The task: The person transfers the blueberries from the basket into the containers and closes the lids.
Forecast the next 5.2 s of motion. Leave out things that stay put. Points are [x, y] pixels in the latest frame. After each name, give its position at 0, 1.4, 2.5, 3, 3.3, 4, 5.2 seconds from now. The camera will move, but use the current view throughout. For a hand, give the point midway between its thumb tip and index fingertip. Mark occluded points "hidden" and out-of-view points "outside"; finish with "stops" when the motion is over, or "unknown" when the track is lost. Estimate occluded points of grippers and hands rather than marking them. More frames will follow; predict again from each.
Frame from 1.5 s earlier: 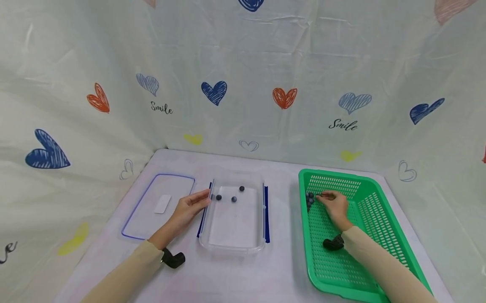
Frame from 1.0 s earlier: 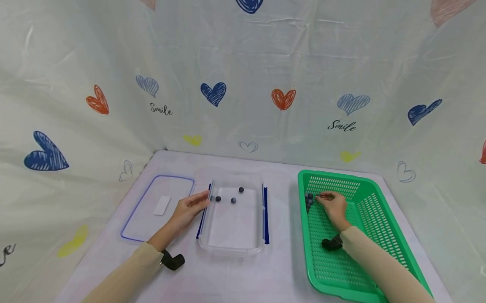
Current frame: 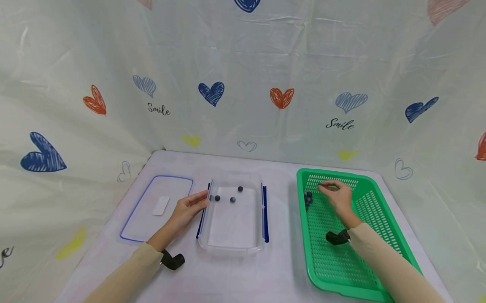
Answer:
blueberry: [319, 186] [292, 174] [255, 186] [247, 192] [220, 207] stops
right hand: [320, 186] [294, 173] [258, 187] [251, 192] [251, 191] [273, 180] [311, 185]

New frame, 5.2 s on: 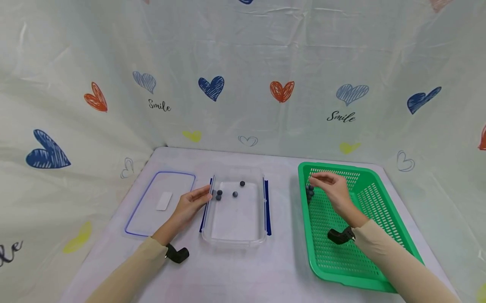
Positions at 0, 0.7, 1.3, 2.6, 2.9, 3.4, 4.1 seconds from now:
blueberry: hidden hidden hidden [309, 198] [308, 197] [309, 193] [316, 183]
right hand: [312, 179] [312, 191] [310, 198] [308, 203] [309, 201] [311, 196] [317, 184]

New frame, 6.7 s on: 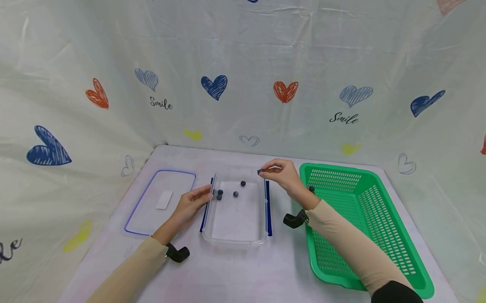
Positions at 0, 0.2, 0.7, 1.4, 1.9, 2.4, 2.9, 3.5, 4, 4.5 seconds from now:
blueberry: [260, 172] [255, 176] [249, 181] [222, 207] stops
right hand: [259, 173] [255, 176] [249, 182] [267, 172] [293, 170] [311, 173] [316, 179] [317, 185] [317, 190] [315, 192]

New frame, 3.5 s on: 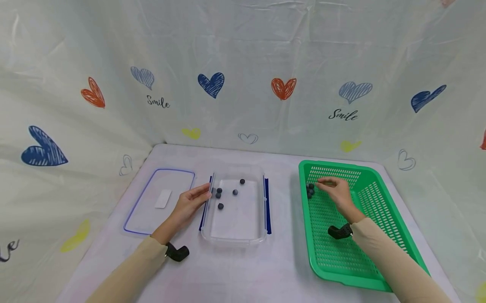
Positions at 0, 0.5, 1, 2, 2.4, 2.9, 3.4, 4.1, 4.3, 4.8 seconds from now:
blueberry: hidden [312, 192] [312, 192] [311, 191] [314, 189] [317, 186] [318, 185] [316, 181] [313, 178] [304, 174]
right hand: [316, 183] [316, 188] [315, 190] [312, 192] [315, 189] [316, 186] [319, 184] [318, 181] [316, 178] [306, 174]

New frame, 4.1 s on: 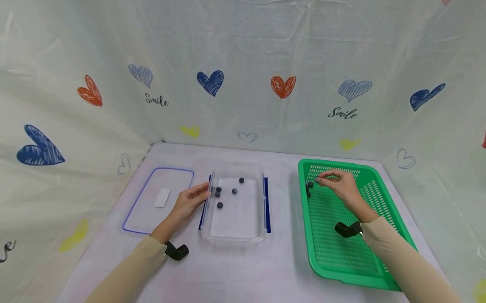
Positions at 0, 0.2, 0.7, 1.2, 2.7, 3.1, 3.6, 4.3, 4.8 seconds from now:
blueberry: [316, 179] [313, 177] [304, 173] [292, 166] [253, 176] [248, 181] [236, 199] stops
right hand: [317, 179] [315, 177] [305, 172] [293, 167] [253, 176] [248, 182] [248, 183] [265, 174] [287, 169]

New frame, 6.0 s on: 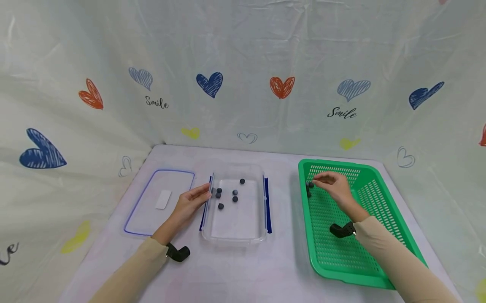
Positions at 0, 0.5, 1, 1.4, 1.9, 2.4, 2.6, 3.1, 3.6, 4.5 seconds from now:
blueberry: hidden hidden [310, 193] [309, 192] [309, 193] [309, 192] [309, 192] [312, 187] [315, 182] [313, 177]
right hand: [313, 181] [313, 188] [311, 192] [309, 194] [309, 196] [309, 195] [310, 194] [313, 189] [316, 184] [314, 179]

